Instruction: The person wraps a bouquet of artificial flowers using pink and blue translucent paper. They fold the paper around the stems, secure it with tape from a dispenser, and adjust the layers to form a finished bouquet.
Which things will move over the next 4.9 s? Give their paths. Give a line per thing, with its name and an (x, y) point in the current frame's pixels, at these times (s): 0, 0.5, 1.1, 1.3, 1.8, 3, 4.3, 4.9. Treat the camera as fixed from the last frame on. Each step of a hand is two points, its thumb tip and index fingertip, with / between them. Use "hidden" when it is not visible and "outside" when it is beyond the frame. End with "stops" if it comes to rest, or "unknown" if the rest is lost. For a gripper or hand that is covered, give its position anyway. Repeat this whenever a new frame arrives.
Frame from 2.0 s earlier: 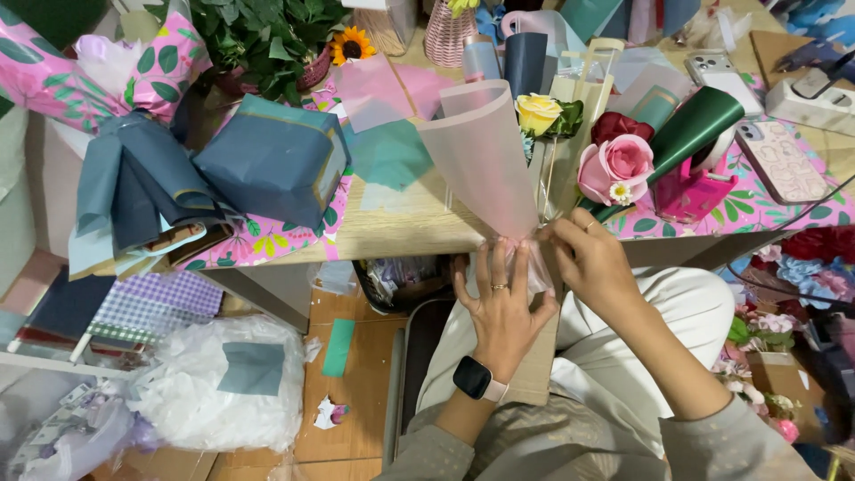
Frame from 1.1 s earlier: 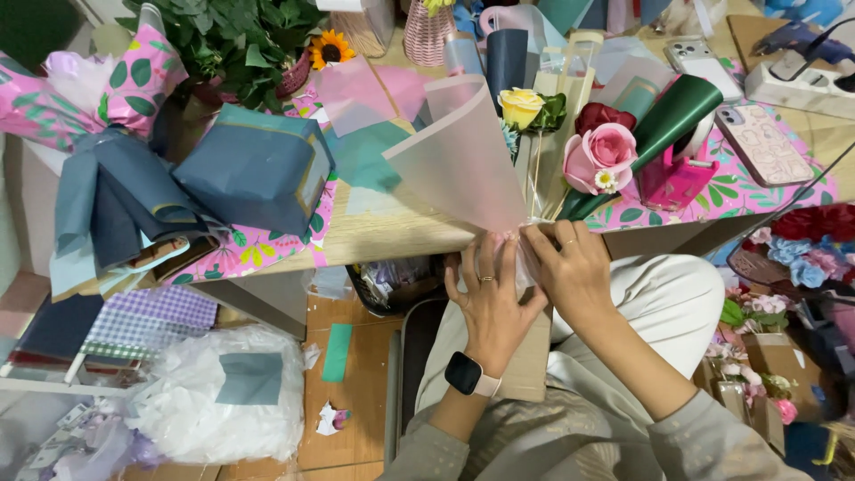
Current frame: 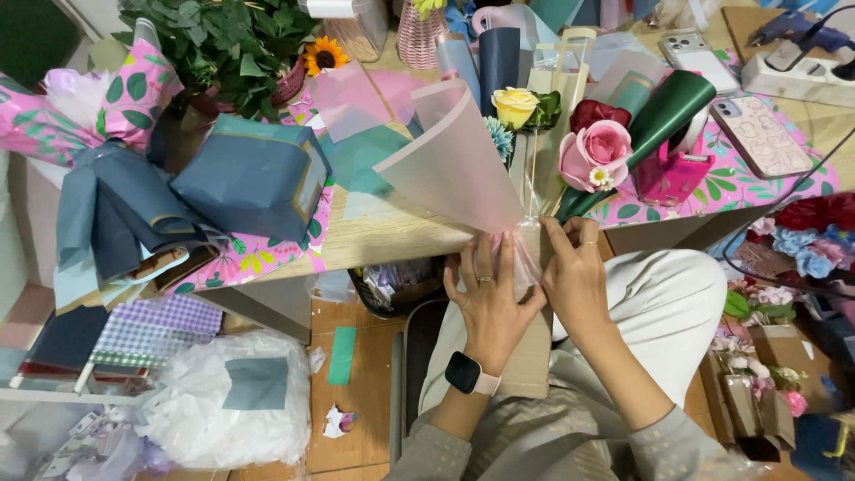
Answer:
artificial flower bouquet with paper cones and cardboard base: (532, 176) (535, 182) (532, 185) (527, 189) (489, 205) (475, 199) (472, 194) (467, 194)
left hand: (532, 285)/(508, 235) (492, 274)/(487, 239) (501, 244)/(479, 232) (504, 249)/(496, 237) (501, 265)/(473, 253) (488, 260)/(454, 263) stops
right hand: (569, 251)/(544, 219) (570, 267)/(551, 232) (534, 264)/(569, 234) (541, 268)/(566, 234) (522, 274)/(518, 230) (553, 134)/(546, 124) (682, 139)/(691, 157) (701, 155)/(712, 171)

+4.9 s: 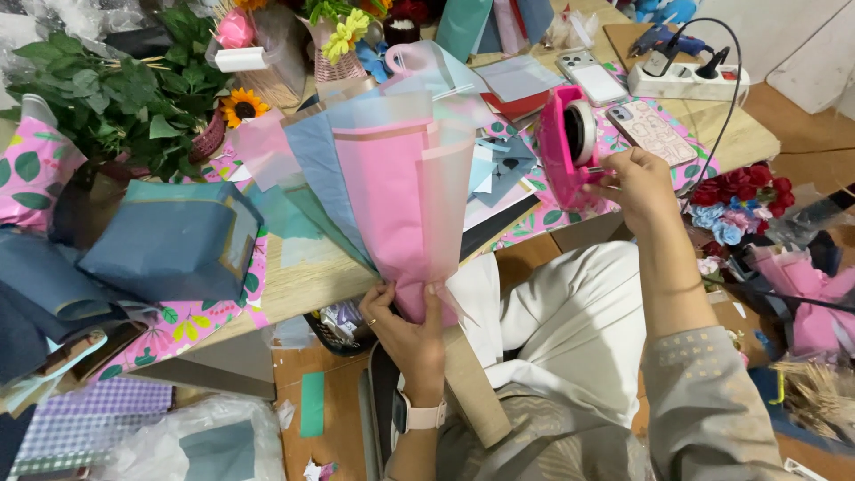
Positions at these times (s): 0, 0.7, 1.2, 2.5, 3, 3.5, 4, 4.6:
strip of clear tape: (596, 172) (591, 171) (591, 170) (602, 196) (598, 199) (561, 231) (423, 290) (416, 296)
right hand: (604, 158)/(615, 171) (613, 183)/(622, 189) (607, 206)/(615, 212) (598, 195)/(607, 194) (605, 199)/(600, 191) (573, 236)/(570, 238) (451, 296)/(432, 292) (446, 291)/(428, 301)

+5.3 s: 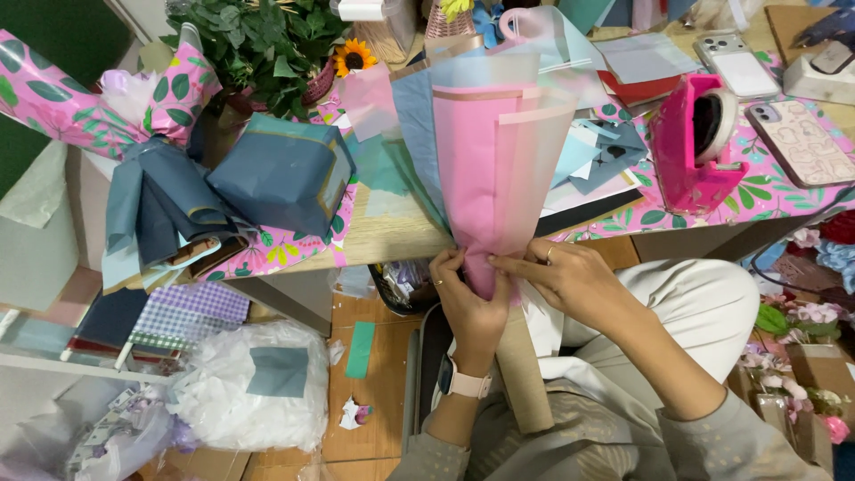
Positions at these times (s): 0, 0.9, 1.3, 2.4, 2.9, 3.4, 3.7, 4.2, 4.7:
artificial flower bouquet with paper cones and cardboard base: (484, 198) (482, 197) (487, 195) (453, 219) (414, 232) (317, 242) (274, 256) (338, 244) (340, 244)
stack of blue and grey paper sheets: (594, 154) (594, 154) (594, 154) (594, 154) (594, 154) (594, 154) (594, 154) (594, 154) (528, 150)
strip of clear tape: (489, 258) (477, 254) (499, 256) (474, 272) (446, 298) hidden hidden hidden hidden
left hand: (498, 269)/(468, 257) (452, 259)/(460, 261) (458, 254)/(452, 264) (482, 281)/(427, 265) (435, 284)/(423, 269) (353, 309)/(339, 296) (326, 324)/(297, 306) (369, 317)/(363, 298) (372, 315)/(361, 295)
right hand: (526, 267)/(502, 269) (521, 268)/(488, 263) (527, 267)/(543, 237) (490, 276)/(484, 273) (468, 316)/(453, 297) (517, 273)/(503, 273) (495, 255)/(476, 251) (504, 208)/(500, 195) (487, 192)/(490, 186)

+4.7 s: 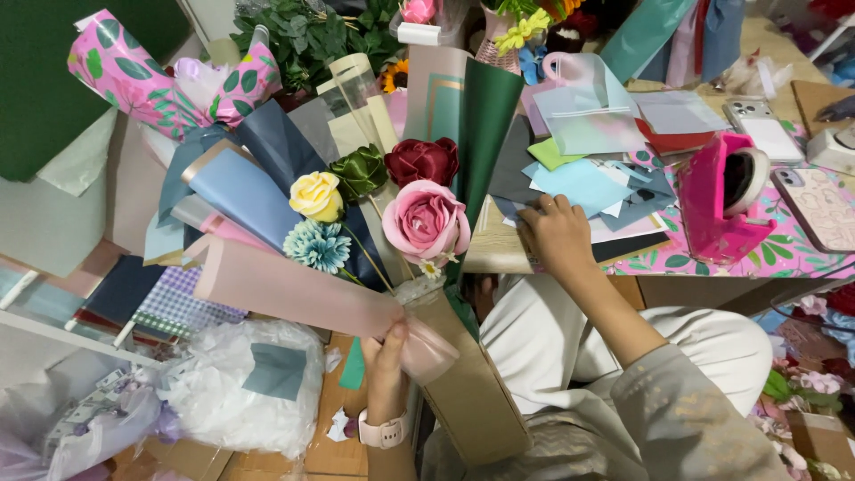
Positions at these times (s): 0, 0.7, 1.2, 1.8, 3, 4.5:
artificial flower bouquet with paper cones and cardboard base: (377, 251) (384, 249) (383, 249) (388, 251) (519, 206) (542, 211)
pink wrapping sheet with gold border: hidden (551, 186) (552, 182) (554, 177) (644, 260) (733, 379)
stack of blue and grey paper sheets: (577, 184) (587, 131) (580, 184) (589, 180) (756, 200) (756, 200)
left hand: (401, 324)/(389, 304) (407, 320)/(404, 306) (405, 321)/(401, 307) (407, 322)/(404, 308) (478, 233)/(482, 225) (663, 396)/(632, 314)
right hand: (521, 219)/(525, 215) (649, 169)/(658, 148) (535, 240)/(541, 212) (570, 186)/(562, 183) (695, 302)/(697, 308) (757, 400)/(715, 360)

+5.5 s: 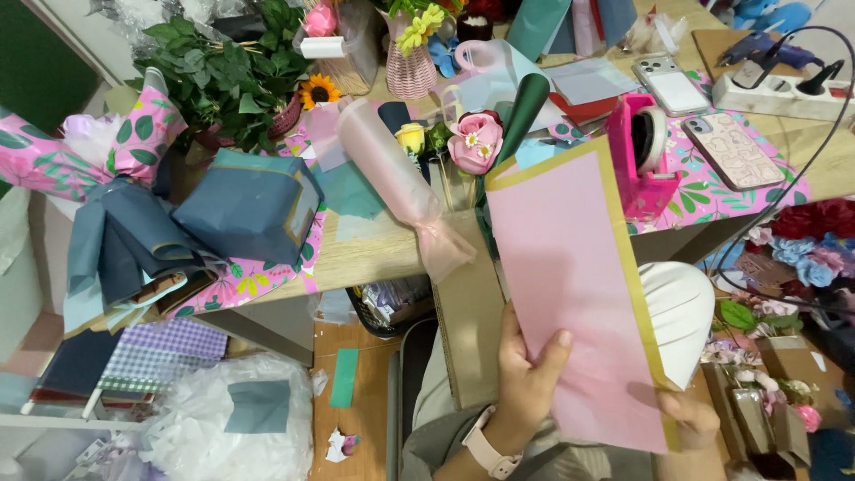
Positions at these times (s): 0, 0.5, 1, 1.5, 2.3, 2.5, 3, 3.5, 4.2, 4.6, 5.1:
artificial flower bouquet with paper cones and cardboard base: (448, 195) (448, 195) (448, 195) (448, 195) (448, 195) (448, 195) (448, 195) (448, 195) (447, 206) (454, 224) (436, 229)
pink wrapping sheet with gold border: (577, 294) (566, 286) (594, 287) (661, 290) (647, 291) (656, 291) (666, 293) (663, 308) (270, 291) (469, 301) (513, 282)
left hand: (563, 332)/(539, 292) (554, 322)/(556, 315) (572, 338)/(570, 315) (571, 342)/(560, 359) (591, 349)/(588, 345) (586, 356)/(566, 364) (587, 349)/(577, 358) (546, 350)/(543, 344) (284, 363)/(290, 351) (390, 328)/(397, 313) (432, 278)/(429, 264)
right hand: (664, 400)/(610, 334) (594, 364)/(568, 342) (588, 357)/(580, 335) (599, 359)/(604, 316) (596, 339)/(607, 321) (592, 353)/(600, 326) (594, 346)/(596, 350) (588, 364)/(590, 313) (482, 334)/(486, 320) (458, 358)/(469, 368) (427, 355)/(426, 331)

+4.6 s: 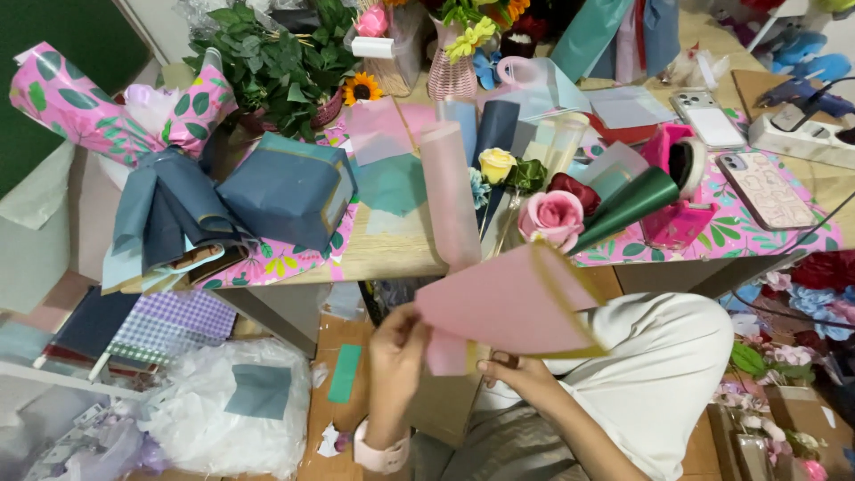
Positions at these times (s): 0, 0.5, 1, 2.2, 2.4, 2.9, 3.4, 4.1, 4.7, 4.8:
artificial flower bouquet with paper cones and cardboard base: (501, 230) (487, 231) (481, 220) (466, 208) (469, 208) (471, 209) (475, 203) stops
pink wrapping sheet with gold border: (505, 307) (551, 293) (541, 275) (527, 241) (531, 238) (530, 238) (539, 238) stops
left hand: (423, 325)/(432, 312) (469, 281)/(467, 267) (468, 269)/(463, 275) (465, 253)/(460, 248) (466, 247)/(464, 247) (468, 242)/(465, 254) (491, 265)/(472, 248) (476, 257)/(476, 251) (475, 255)/(471, 256) (479, 262)/(468, 259)
right hand: (481, 365)/(490, 376) (451, 358)/(451, 334) (447, 319)/(469, 282) (594, 276)/(618, 259) (587, 274)/(599, 257) (537, 264)/(556, 238) (549, 249)/(557, 226) (530, 247)/(531, 233) (556, 253)/(557, 233) (576, 244)/(577, 226)

